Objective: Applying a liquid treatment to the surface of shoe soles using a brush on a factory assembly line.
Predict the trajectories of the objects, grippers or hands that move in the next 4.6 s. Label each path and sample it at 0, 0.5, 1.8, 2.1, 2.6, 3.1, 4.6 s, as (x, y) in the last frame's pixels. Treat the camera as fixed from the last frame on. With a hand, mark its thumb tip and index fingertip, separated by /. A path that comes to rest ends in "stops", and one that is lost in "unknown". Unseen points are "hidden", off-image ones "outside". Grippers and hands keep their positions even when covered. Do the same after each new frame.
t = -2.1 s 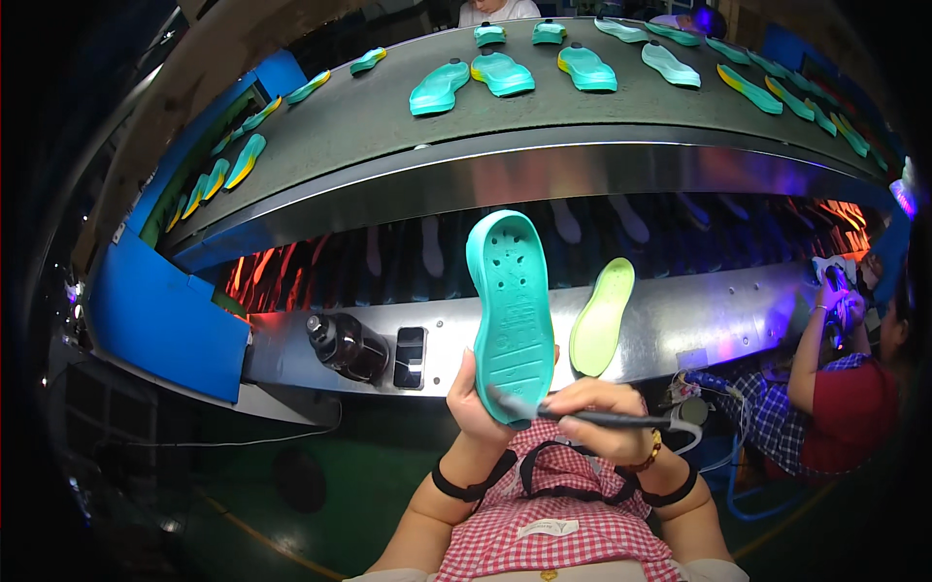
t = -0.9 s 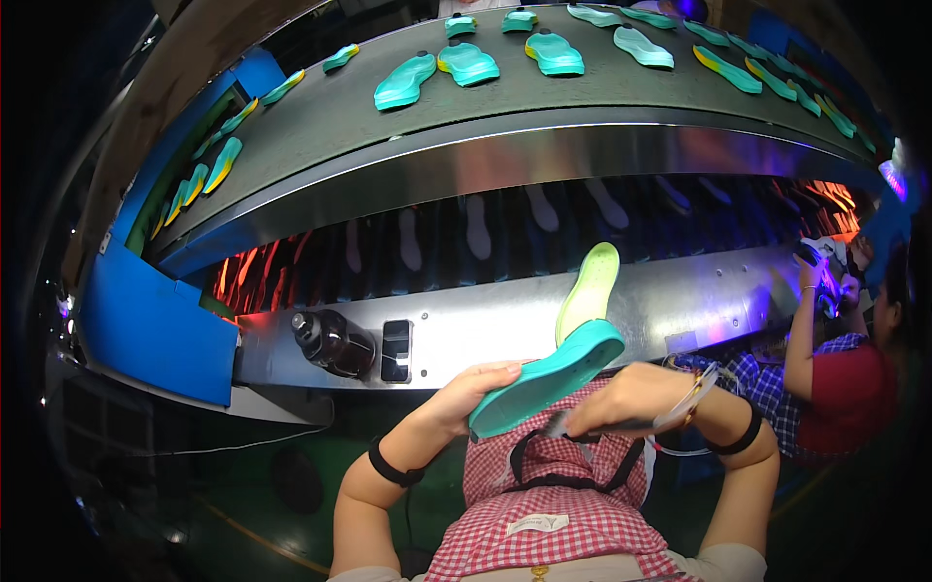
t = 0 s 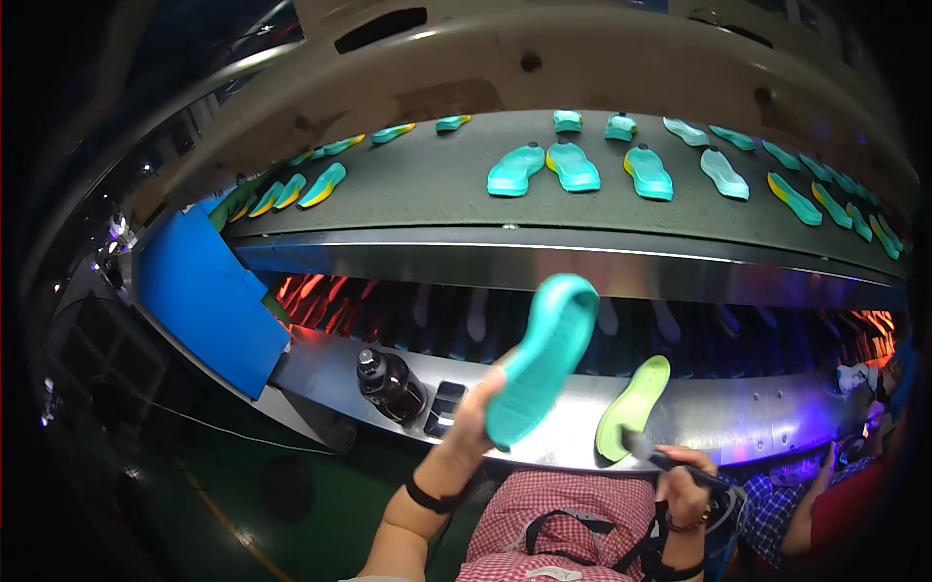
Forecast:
black-handled brush with tube: (670, 461) (693, 463) (653, 452) (630, 460) (629, 438) (625, 498) (636, 502)
teal and yellow shoe sole: (543, 358) (375, 182) stops
teal and yellow shoe sole: (515, 170) (515, 170) (564, 468) (592, 475) (594, 470) (571, 452) (557, 423)
left hand: (496, 362)/(530, 350) (511, 198)/(474, 176) (541, 450)/(578, 451) (542, 433)/(601, 437) (551, 433)/(605, 434) (519, 420)/(572, 421) (479, 399)/(554, 385)
right hand: (673, 469)/(669, 454) (705, 465)/(701, 454) (671, 456)/(662, 447) (632, 462)/(626, 450) (620, 440)/(615, 432) (609, 500)/(604, 487) (626, 510)/(621, 493)

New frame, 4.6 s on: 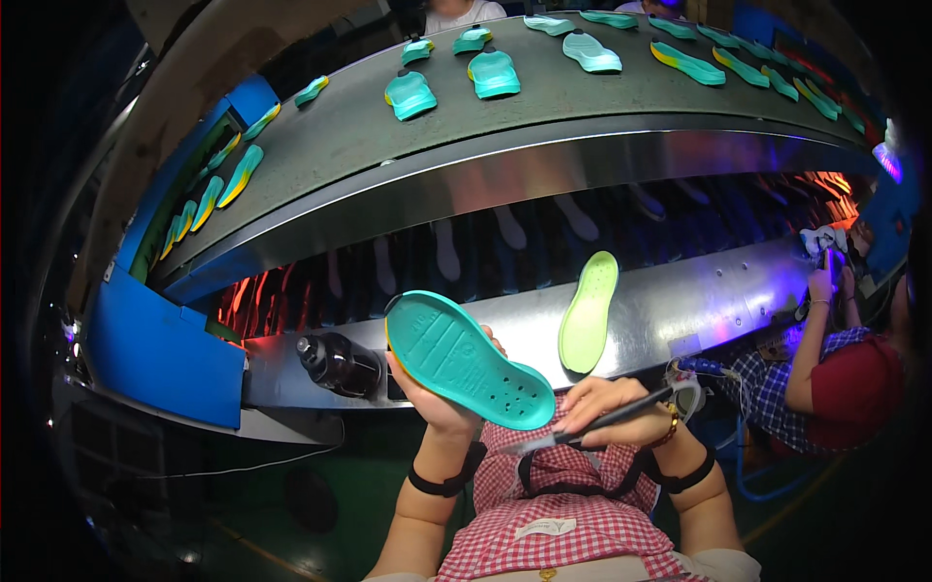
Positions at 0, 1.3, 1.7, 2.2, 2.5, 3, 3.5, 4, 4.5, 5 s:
black-handled brush with tube: (590, 426) (611, 422) (611, 433) (559, 457) (563, 430) (585, 404) (563, 417) (569, 423) (593, 429) (610, 411)
teal and yellow shoe sole: (466, 361) (535, 392) (499, 382) (488, 380) (493, 382) (470, 360) (486, 323) (499, 317) (553, 379) (537, 380)
left hand: (386, 355)/(457, 318) (492, 389)/(527, 383) (414, 366)/(479, 358) (430, 362)/(497, 339) (426, 365)/(498, 334) (406, 353)/(471, 319) (445, 359)/(490, 319) (443, 349)/(491, 314) (512, 369)/(545, 363) (511, 377)/(534, 368)
right hand: (582, 437)/(568, 420) (604, 441)/(584, 431) (591, 449)/(579, 436) (550, 454)/(544, 445) (547, 439)/(539, 426) (577, 428)/(563, 413) (547, 430)/(540, 415) (554, 445)/(545, 430) (590, 438)/(561, 437) (609, 411)/(583, 411)

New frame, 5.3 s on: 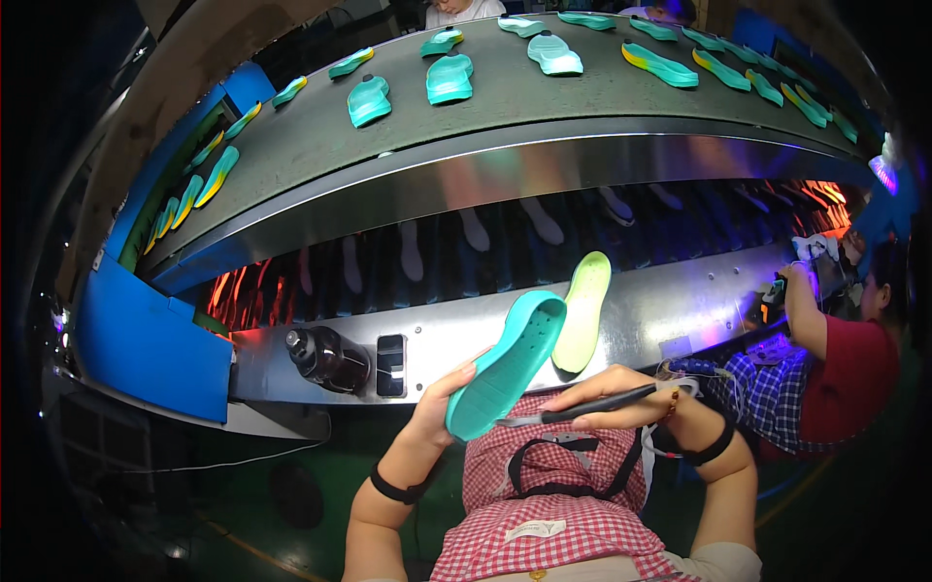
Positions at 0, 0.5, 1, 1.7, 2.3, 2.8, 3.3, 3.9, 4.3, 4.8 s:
black-handled brush with tube: (580, 409) (581, 343) (562, 393) (652, 365) (640, 353) (612, 351) (579, 334) (593, 373) (594, 378) (618, 394)
teal and yellow shoe sole: (508, 365) (513, 351) (497, 351) (248, 156) stops
teal and yellow shoe sole: (368, 100) (368, 100) (368, 100) (368, 100) (350, 163) (487, 354) (547, 379) (533, 375) (536, 372) (486, 353)
left hand: (479, 370)/(507, 353) (485, 363)/(512, 340) (475, 363)/(492, 339) (353, 127)/(322, 123) (314, 188)/(308, 185) (441, 348)/(494, 334) (492, 358)/(553, 343) (468, 355)/(531, 336) (467, 347)/(529, 324) (398, 361)/(477, 316)
right hand: (576, 424)/(552, 407) (570, 351)/(561, 338) (556, 397)/(542, 387) (667, 368)/(657, 356) (640, 360)/(640, 345) (609, 358)/(601, 342) (569, 342)/(562, 331) (581, 388)/(568, 372) (579, 402)/(566, 388) (593, 414)/(583, 399)

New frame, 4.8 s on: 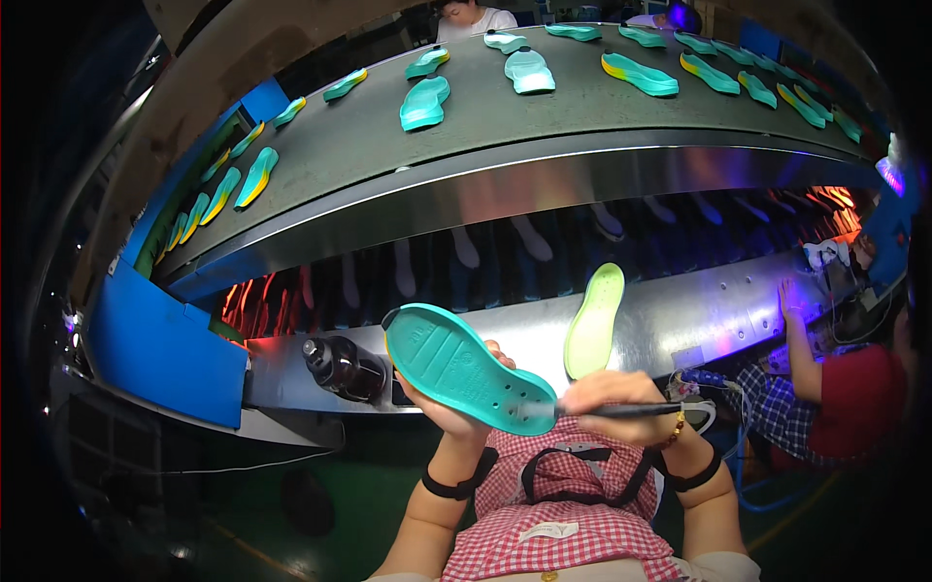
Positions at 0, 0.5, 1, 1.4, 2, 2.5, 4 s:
black-handled brush with tube: (604, 410) (582, 403) (613, 428) (616, 414) (599, 398) (595, 436) (604, 410)
teal and yellow shoe sole: (467, 370) (499, 332) (564, 371) (559, 392) (504, 373) (509, 381) (532, 318)
left hand: (394, 374)/(469, 334) (452, 374)/(508, 340) (519, 384)/(554, 372) (515, 389)/(546, 383) (442, 348)/(510, 330) (446, 359)/(516, 337) (472, 349)/(523, 318)
right hand: (580, 429)/(569, 414) (576, 421)/(562, 404) (600, 449)/(579, 439) (614, 432)/(595, 424) (594, 413)/(583, 394) (580, 439)/(570, 424) (591, 427)/(579, 409)

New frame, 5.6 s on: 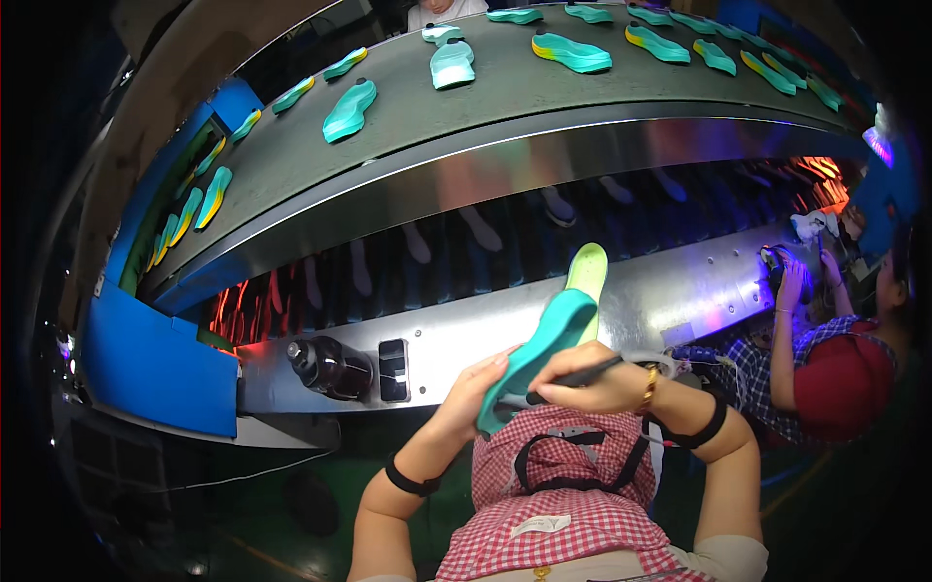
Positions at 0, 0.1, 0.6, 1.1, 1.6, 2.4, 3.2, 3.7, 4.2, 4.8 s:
black-handled brush with tube: (565, 381) (560, 360) (562, 338) (548, 325) (533, 402) (578, 339) (649, 347) (636, 354) stops
teal and yellow shoe sole: (539, 356) (539, 347) (526, 338) (525, 334) (507, 327) (523, 325) (253, 150) stops
left hand: (500, 359)/(525, 351) (509, 356)/(529, 344) (499, 350)/(511, 333) (494, 337)/(523, 324) (472, 340)/(503, 330) (485, 342)/(516, 320) (288, 203)/(316, 177) (422, 376)/(391, 369) (420, 378)/(383, 360) (421, 379)/(383, 362)
right hand: (560, 401)/(547, 396) (534, 376)/(533, 382) (541, 342)/(547, 347) (535, 343)/(538, 314) (538, 409)/(528, 383) (577, 343)/(567, 328) (680, 343)/(659, 339) (663, 350)/(645, 348) (655, 350)/(636, 347) (653, 347)/(634, 343)

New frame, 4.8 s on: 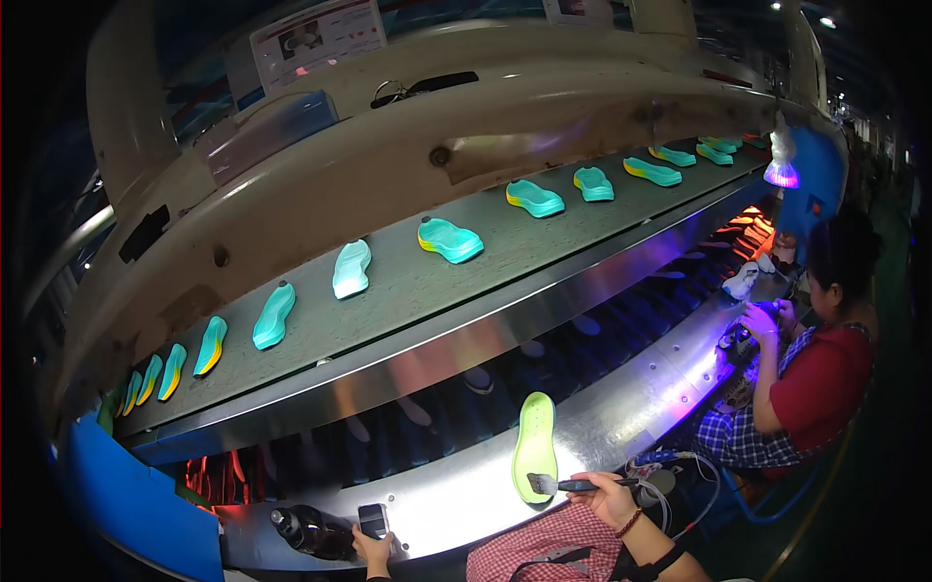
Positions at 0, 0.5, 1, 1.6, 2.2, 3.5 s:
black-handled brush with tube: (577, 485) (581, 483) (589, 477) (618, 481) (605, 483) (608, 461)
teal and yellow shoe sole: (274, 316) (274, 316) (274, 316) (270, 316) (263, 347) (439, 259)
pale mint shoe sole: (351, 269) (351, 269) (351, 269) (351, 269) (351, 269) (466, 227)
teal and yellow shoe sole: (450, 240) (450, 240) (450, 240) (450, 240) (450, 240) (509, 223)
left hand: (392, 539)/(353, 527) (397, 536)/(359, 527) (356, 471)/(349, 468) (284, 351)/(255, 329) (275, 351)/(265, 356) (437, 285)/(428, 285)
right hand: (595, 477)/(577, 478) (599, 475)/(582, 477) (611, 466)/(594, 471) (637, 469)/(621, 473) (609, 489)/(604, 475) (614, 468)/(609, 455)

